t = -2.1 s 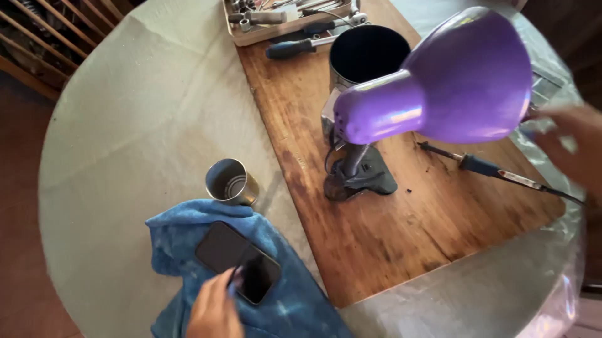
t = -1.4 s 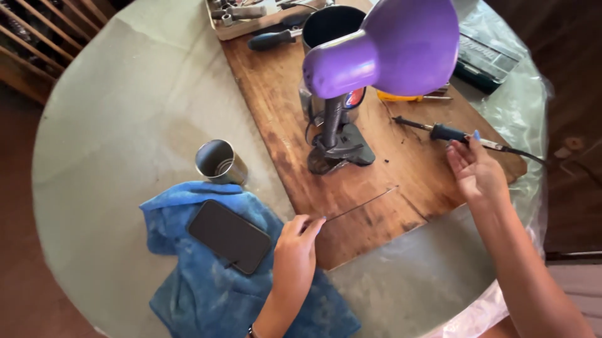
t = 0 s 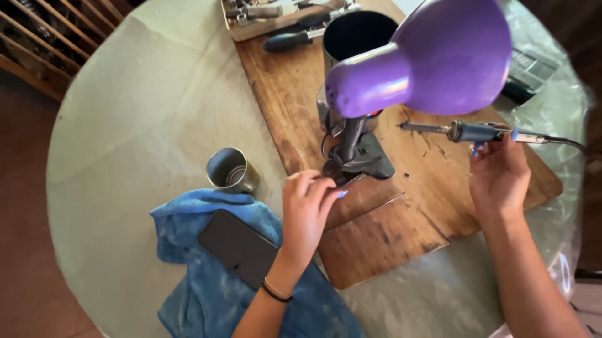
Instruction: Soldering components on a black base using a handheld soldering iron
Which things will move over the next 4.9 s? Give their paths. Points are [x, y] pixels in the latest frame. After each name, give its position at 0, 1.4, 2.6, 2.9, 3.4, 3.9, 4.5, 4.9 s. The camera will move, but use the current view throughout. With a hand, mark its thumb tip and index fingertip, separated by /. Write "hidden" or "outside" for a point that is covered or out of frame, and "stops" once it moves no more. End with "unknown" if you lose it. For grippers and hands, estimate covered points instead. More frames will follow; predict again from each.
soldering iron: [472, 132] [476, 146] [455, 153] [454, 155] [460, 155] [455, 161] [450, 184] [449, 188]
left hand: [341, 189]/[333, 186] [359, 160]/[339, 133] [360, 163]/[345, 137] [361, 165]/[345, 139] [361, 167]/[345, 142] [362, 168]/[343, 142] [361, 166]/[344, 143] [358, 164]/[342, 139]
right hand: [508, 136]/[498, 132] [514, 142]/[496, 133] [464, 157]/[465, 145] [464, 155]/[463, 145] [476, 154]/[469, 147] [471, 161]/[473, 151] [462, 192]/[471, 180] [468, 198]/[473, 197]

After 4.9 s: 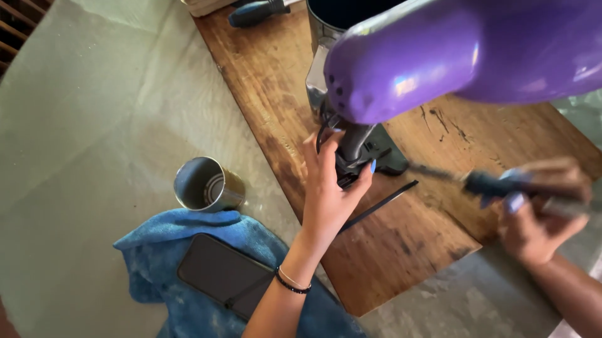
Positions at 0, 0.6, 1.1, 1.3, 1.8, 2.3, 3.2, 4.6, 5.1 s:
soldering iron: [491, 186] [557, 137] [567, 138] [563, 139] [558, 140] [554, 142] [551, 144] [530, 155] [519, 159]
left hand: [370, 165]/[346, 135] [386, 183]/[387, 172] [386, 172]/[385, 170] [388, 171]/[384, 170] [385, 167]/[385, 172] [403, 182]/[393, 172] [396, 178]/[393, 171] [386, 164]/[396, 162] [379, 169]/[386, 165]
right hand: [519, 199]/[521, 193] [592, 144]/[594, 135] [597, 139]/outside [594, 139]/[598, 140] [589, 141]/[589, 141] [586, 142]/[584, 142] [580, 143]/[581, 141] [556, 151]/[556, 147] [543, 159]/[543, 152]

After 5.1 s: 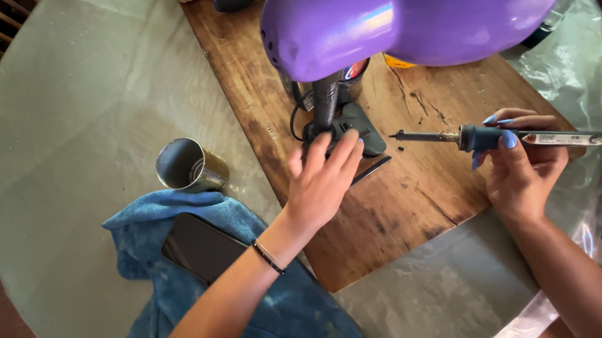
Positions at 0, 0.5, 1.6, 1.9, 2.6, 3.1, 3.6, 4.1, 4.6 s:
soldering iron: [484, 138] [455, 154] [445, 156] [444, 156] [442, 158] stops
left hand: [348, 148]/[355, 145] [366, 161]/[347, 155] [323, 143]/[312, 120] [319, 144]/[312, 121] stops
right hand: [506, 136]/[508, 131] [473, 157]/[484, 143] [459, 163]/[474, 150] [457, 163]/[474, 151] [454, 166]/[471, 153] stops

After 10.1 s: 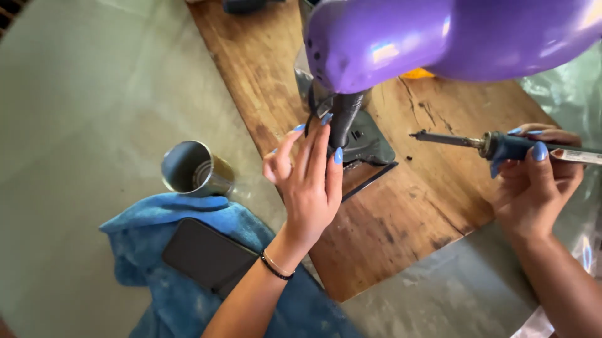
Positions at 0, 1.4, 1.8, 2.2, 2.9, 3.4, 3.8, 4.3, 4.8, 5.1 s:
soldering iron: [511, 147] [541, 114] [526, 117] [524, 119] [520, 119] [514, 120] [513, 122] stops
left hand: [335, 155]/[329, 129] [339, 188]/[324, 162] [361, 202]/[332, 196] [332, 181]/[320, 178] [319, 177]/[332, 175] [337, 185]/[346, 176] [330, 185]/[357, 171] [315, 168]/[347, 155] [337, 182]/[348, 164] [342, 177]/[350, 167]
right hand: [535, 148]/[537, 142] [564, 116]/[546, 124] [537, 123]/[535, 109] [532, 126]/[533, 110] [528, 127]/[527, 112] [528, 126]/[522, 114] stops

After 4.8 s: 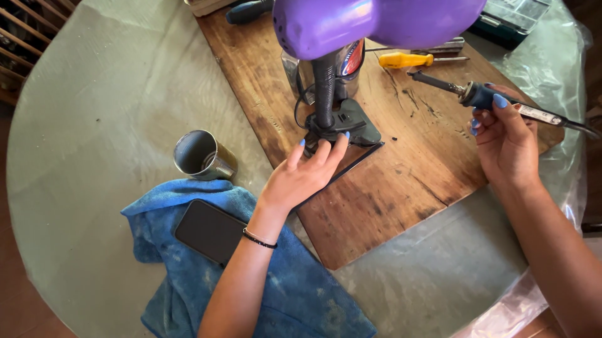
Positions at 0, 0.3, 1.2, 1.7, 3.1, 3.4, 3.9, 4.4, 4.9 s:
soldering iron: [483, 98] [484, 98] [451, 123] [449, 122] [448, 124] [446, 123] [456, 115] stops
purple desk lamp with black clamp base: [331, 26] [331, 26] [331, 26] [331, 26] [331, 26] [331, 26] [331, 26] [329, 18] [318, 18]
left hand: [328, 157]/[338, 141] [331, 151]/[338, 143] [329, 155]/[337, 144] [331, 150]/[342, 135] [331, 151]/[337, 136] [333, 153]/[337, 139] [334, 150]/[325, 136] [317, 56]/[335, 73] [313, 52]/[332, 67]
right hand: [497, 99]/[490, 90] [496, 101]/[491, 91] [463, 126]/[455, 113] [460, 124]/[452, 112] [462, 126]/[449, 114] [458, 124]/[447, 112] [476, 115]/[459, 105] stops

